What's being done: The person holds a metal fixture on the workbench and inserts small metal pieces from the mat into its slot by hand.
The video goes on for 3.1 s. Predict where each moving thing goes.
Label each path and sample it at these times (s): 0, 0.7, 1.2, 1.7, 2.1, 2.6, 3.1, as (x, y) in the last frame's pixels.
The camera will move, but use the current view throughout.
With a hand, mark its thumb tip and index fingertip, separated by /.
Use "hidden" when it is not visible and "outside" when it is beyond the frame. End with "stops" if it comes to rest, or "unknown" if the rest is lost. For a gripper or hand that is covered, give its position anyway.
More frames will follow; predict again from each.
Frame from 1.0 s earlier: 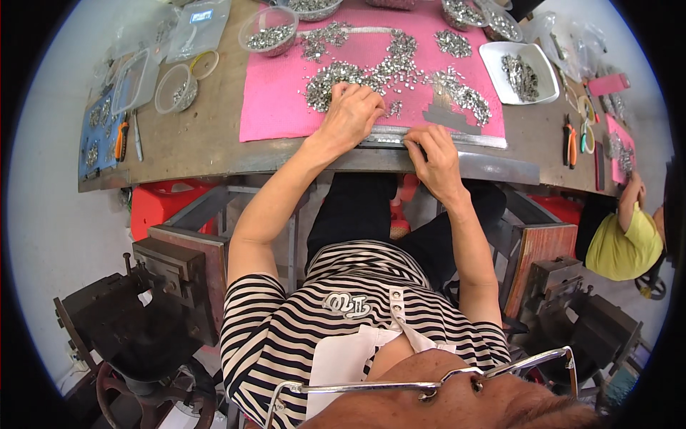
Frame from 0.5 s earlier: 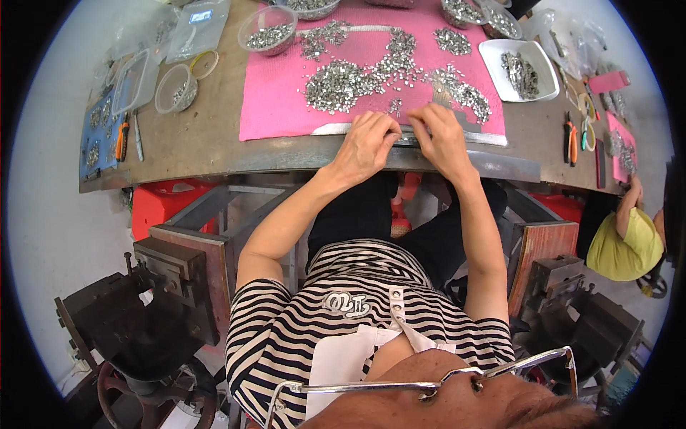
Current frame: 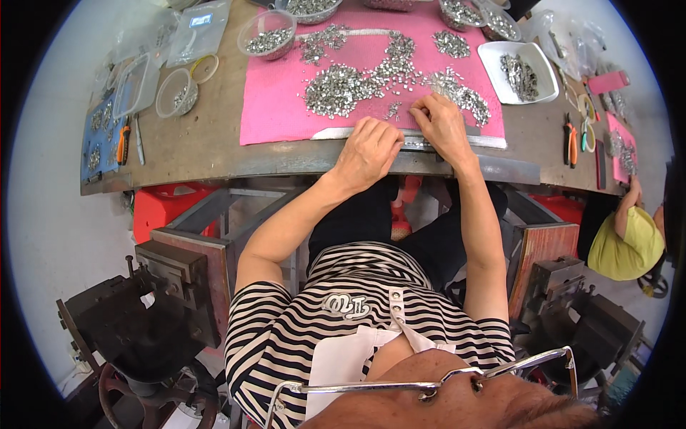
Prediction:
left hand: (397, 144)/(397, 140) (386, 118)/(383, 113) (386, 114)/(385, 110) (399, 135)/(399, 131) (404, 140)/(402, 137) (403, 144)/(402, 139) (370, 148)/(364, 119)
right hand: (413, 111)/(415, 107) (414, 112)/(416, 108) (417, 144)/(420, 139) (434, 136)/(435, 129) (439, 133)/(436, 129) (438, 132)/(435, 128) (432, 160)/(434, 129)

